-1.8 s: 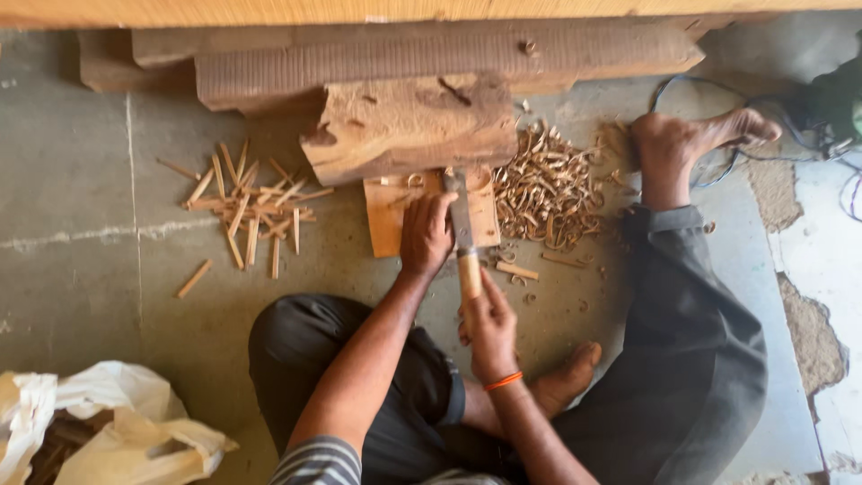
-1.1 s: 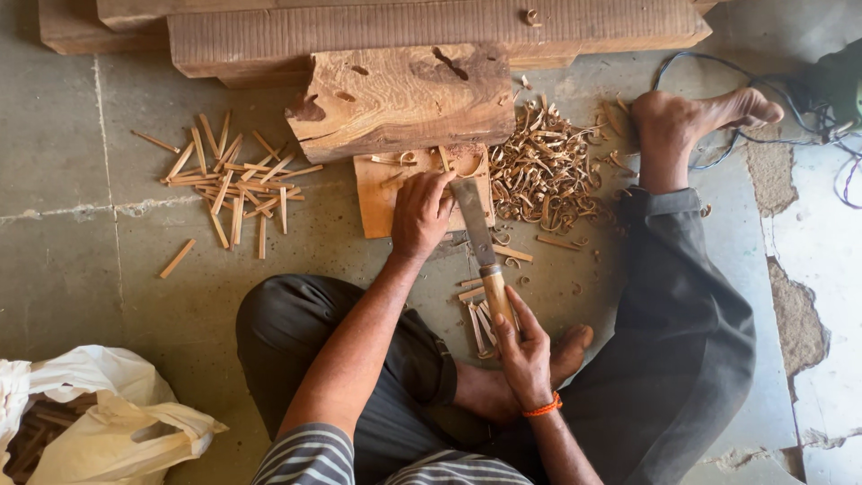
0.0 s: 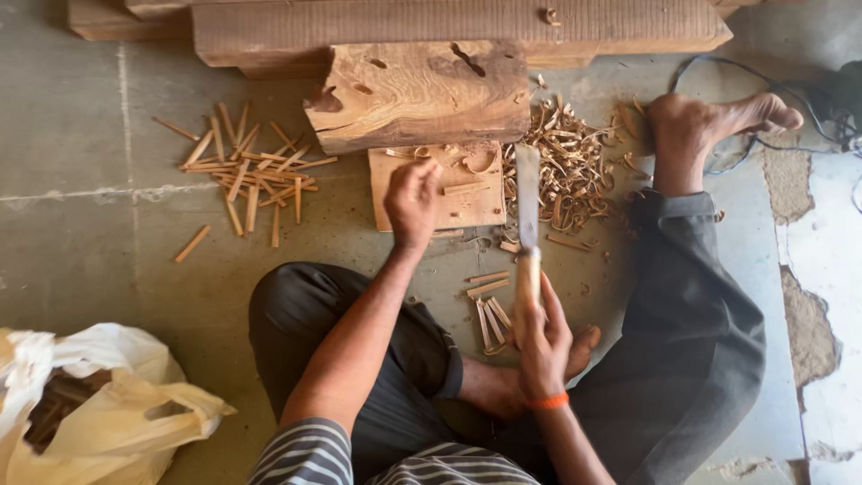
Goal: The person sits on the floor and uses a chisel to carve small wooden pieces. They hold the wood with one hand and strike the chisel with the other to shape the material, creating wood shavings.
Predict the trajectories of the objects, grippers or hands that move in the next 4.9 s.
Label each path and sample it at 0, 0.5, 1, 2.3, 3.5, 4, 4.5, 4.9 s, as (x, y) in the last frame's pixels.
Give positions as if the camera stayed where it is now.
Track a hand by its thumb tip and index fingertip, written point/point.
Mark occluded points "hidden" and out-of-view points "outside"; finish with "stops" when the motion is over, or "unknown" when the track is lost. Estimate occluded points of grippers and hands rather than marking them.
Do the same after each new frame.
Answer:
wide chisel with wooden handle: (528, 242) (514, 279) (506, 286) (604, 285) (618, 304) (703, 342) (805, 268) (674, 263)
small carved wooden peg: (428, 167) (328, 158) hidden hidden hidden hidden hidden hidden
small wooden stick: (447, 233) (447, 233) (447, 233) (447, 233) (446, 251) (424, 184) (443, 176) (443, 175)
left hand: (435, 164)/(431, 160) (339, 159)/(331, 157) (473, 162)/(472, 158) (439, 197)/(439, 189) (438, 269)/(432, 254) (417, 207)/(416, 193) (445, 204)/(447, 193) (452, 203)/(446, 173)
right hand: (530, 301)/(536, 273) (523, 332)/(528, 302) (513, 343)/(518, 314) (581, 338)/(591, 312) (574, 353)/(576, 341) (659, 379)/(666, 370) (684, 249)/(701, 240) (694, 264)/(720, 253)

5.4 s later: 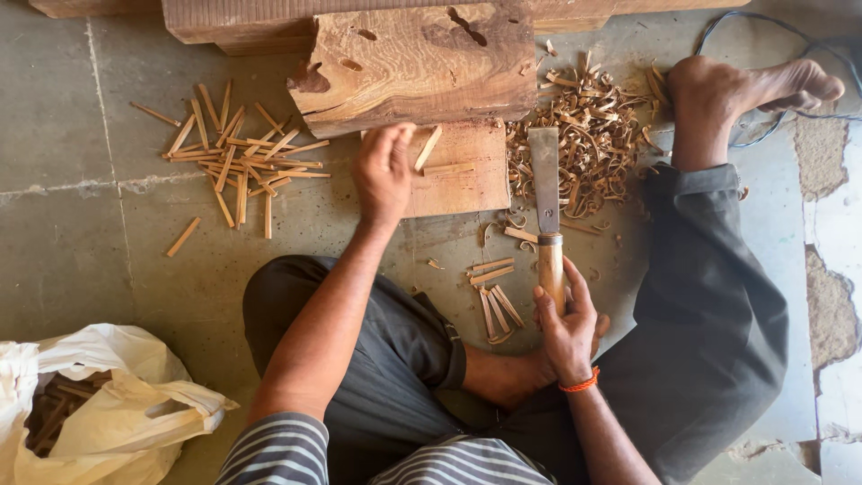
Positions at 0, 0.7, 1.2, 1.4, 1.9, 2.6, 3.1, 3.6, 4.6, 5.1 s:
wide chisel with wooden handle: (548, 228) (548, 225) (545, 227) (545, 226) (525, 233) (528, 233) (521, 230) (496, 235) (461, 207) (513, 217)
small wooden stick: (428, 148) (427, 137) (423, 132) (421, 130) (435, 129) (443, 147) (459, 137) stops
left hand: (408, 133)/(409, 130) (426, 147)/(419, 137) (418, 138)/(427, 130) (411, 131)/(422, 133) (435, 140)/(434, 135) (456, 164)/(434, 142) (468, 167)/(456, 140) (462, 165)/(460, 139) (452, 152)/(467, 126) (469, 162)/(461, 147)
right hand: (538, 289)/(563, 256) (536, 290)/(561, 256) (534, 289)/(559, 256) (534, 288)/(557, 255) (523, 291)/(538, 258) (526, 290)/(542, 258) (523, 296)/(541, 258) (504, 300)/(519, 264) (461, 247)/(476, 215) (515, 281)/(529, 248)

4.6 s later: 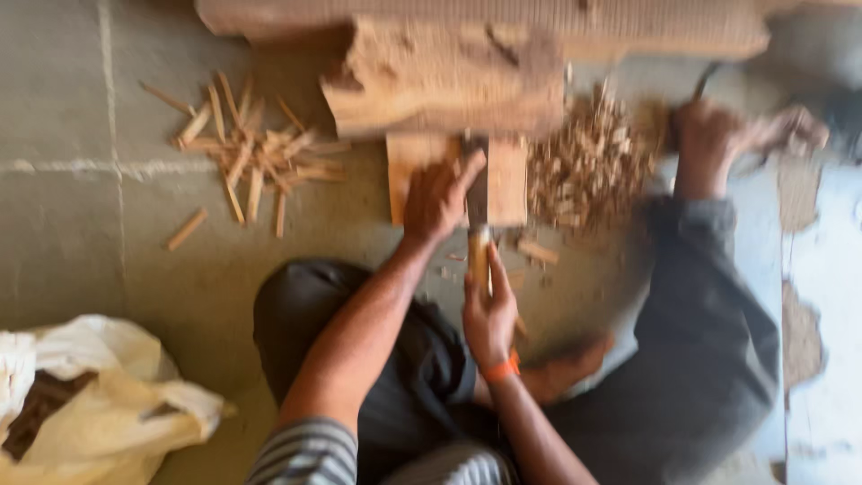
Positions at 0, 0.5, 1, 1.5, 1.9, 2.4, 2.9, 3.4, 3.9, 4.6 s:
wide chisel with wooden handle: (478, 224) (523, 237) (511, 253) (536, 252) (534, 266) (526, 267) (528, 262) (517, 270) (507, 267) (502, 268)
small wooden stick: (467, 143) (470, 145) (474, 150) (476, 161) (482, 159) (475, 155) stops
left hand: (463, 165)/(483, 142) (479, 178)/(473, 162) (479, 181)/(473, 159) (476, 140)/(472, 132) (474, 164)/(474, 147) (482, 185)/(476, 166) (472, 183)/(482, 167) (474, 182)/(483, 158) (470, 181)/(477, 154) (468, 176)/(482, 157)
right hand: (473, 264)/(495, 234) (524, 300)/(535, 267) (517, 315)/(529, 282) (535, 315)/(548, 284) (531, 323)/(542, 295) (527, 325)/(538, 294) (529, 322)/(540, 292) (522, 336)/(535, 300) (515, 330)/(527, 297) (503, 326)/(519, 295)

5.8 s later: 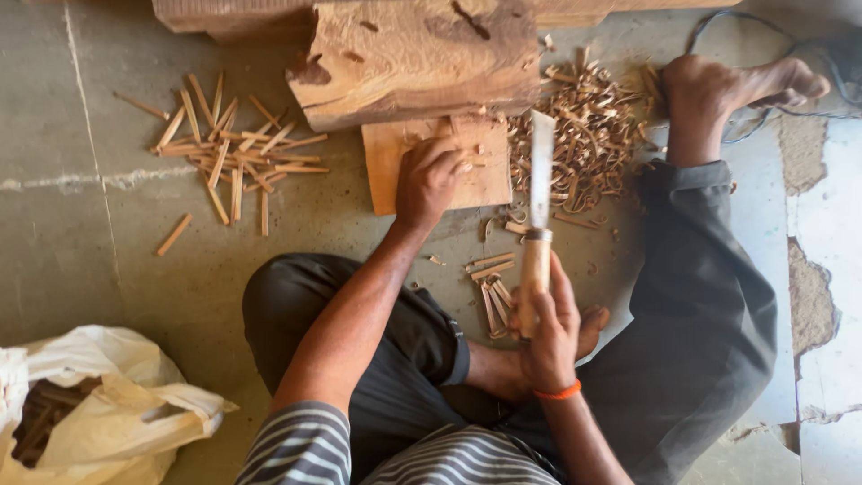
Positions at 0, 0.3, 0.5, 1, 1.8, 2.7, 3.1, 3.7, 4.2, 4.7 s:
wide chisel with wooden handle: (539, 225) (534, 240) (518, 244) (498, 247) (492, 251) (490, 249) (482, 184) (520, 226) (501, 244) (487, 222)
small wooden stick: (454, 132) (455, 129) (452, 129) (457, 131) (456, 133) (454, 132) (449, 104) (451, 129) (452, 130) (449, 123)
left hand: (464, 165)/(456, 154) (459, 165)/(468, 155) (460, 166)/(468, 145) (453, 166)/(465, 147) (452, 161)/(464, 165) (454, 163)/(461, 172) (463, 162)/(476, 154) (465, 164)/(460, 150) (457, 159)/(463, 146) (452, 159)/(464, 155)
right hand: (540, 288)/(548, 252) (532, 308)/(550, 269) (523, 312)/(539, 276) (509, 311)/(519, 278) (498, 312)/(512, 279) (499, 306)/(509, 273) (488, 251)/(501, 216) (523, 288)/(536, 254) (511, 306)/(520, 272) (496, 275)/(506, 241)

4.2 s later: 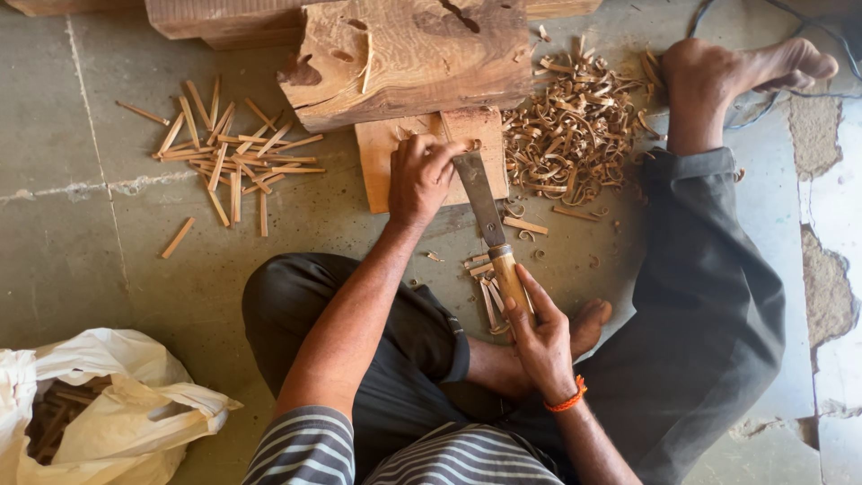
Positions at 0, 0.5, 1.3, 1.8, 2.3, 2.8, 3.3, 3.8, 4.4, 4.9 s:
wide chisel with wooden handle: (497, 242) (482, 221) (533, 231) (506, 244) (493, 245) (493, 246) (492, 249) (478, 234) (466, 204) (515, 253)
left hand: (452, 160)/(457, 146) (447, 160)/(459, 155) (459, 169)/(461, 157) (452, 160)/(458, 146) (448, 163)/(448, 143) (448, 163)/(448, 142) (444, 158)/(452, 163) (442, 162)/(449, 164) (443, 158)/(450, 156) (434, 141)/(424, 141)
right hand: (508, 303)/(518, 270) (492, 273)/(502, 239) (540, 291)/(552, 260) (517, 310)/(530, 274) (510, 308)/(518, 274) (503, 309)/(512, 276) (504, 305)/(513, 276) (490, 288)/(500, 259) (475, 260)/(485, 230) (527, 309)/(530, 278)

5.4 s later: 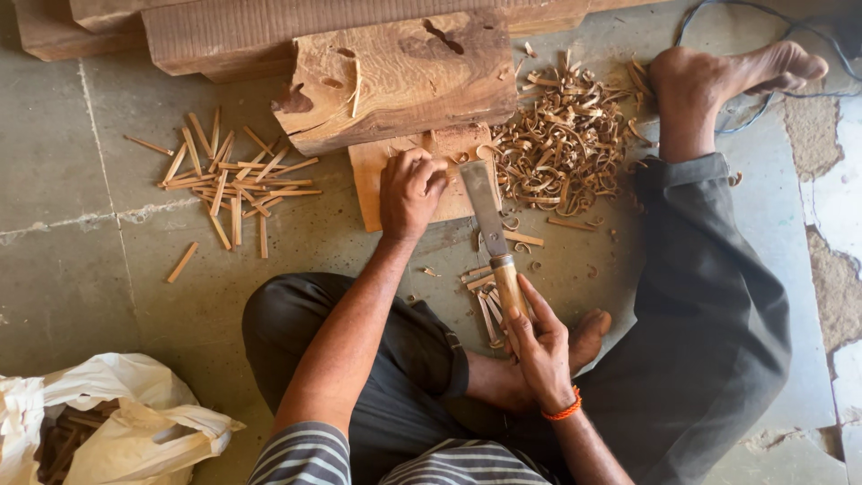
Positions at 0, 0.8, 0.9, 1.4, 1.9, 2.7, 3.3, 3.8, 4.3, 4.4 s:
wide chisel with wooden handle: (498, 252) (463, 203) (465, 233) (460, 216) (484, 242) (485, 249) (461, 221) (460, 255) (527, 263) (620, 258)
small wooden stick: (434, 147) (428, 121) (429, 141) (428, 132) (415, 130) (205, 186) hidden hidden hidden hidden
left hand: (449, 179)/(439, 168) (436, 172)/(439, 154) (437, 167)/(439, 156) (431, 174)/(441, 167) (402, 138)/(397, 128) (228, 210)/(173, 186) (533, 157)/(537, 138) (484, 127)/(490, 102) (492, 158)/(491, 149) (472, 211)/(466, 212)
right hand: (512, 312)/(520, 280) (474, 258)/(485, 230) (475, 278)/(485, 243) (473, 274)/(482, 242) (496, 301)/(502, 267) (491, 296)/(497, 267) (465, 301)/(472, 273) (456, 312)/(471, 278) (513, 307)/(524, 277) (582, 309)/(594, 283)

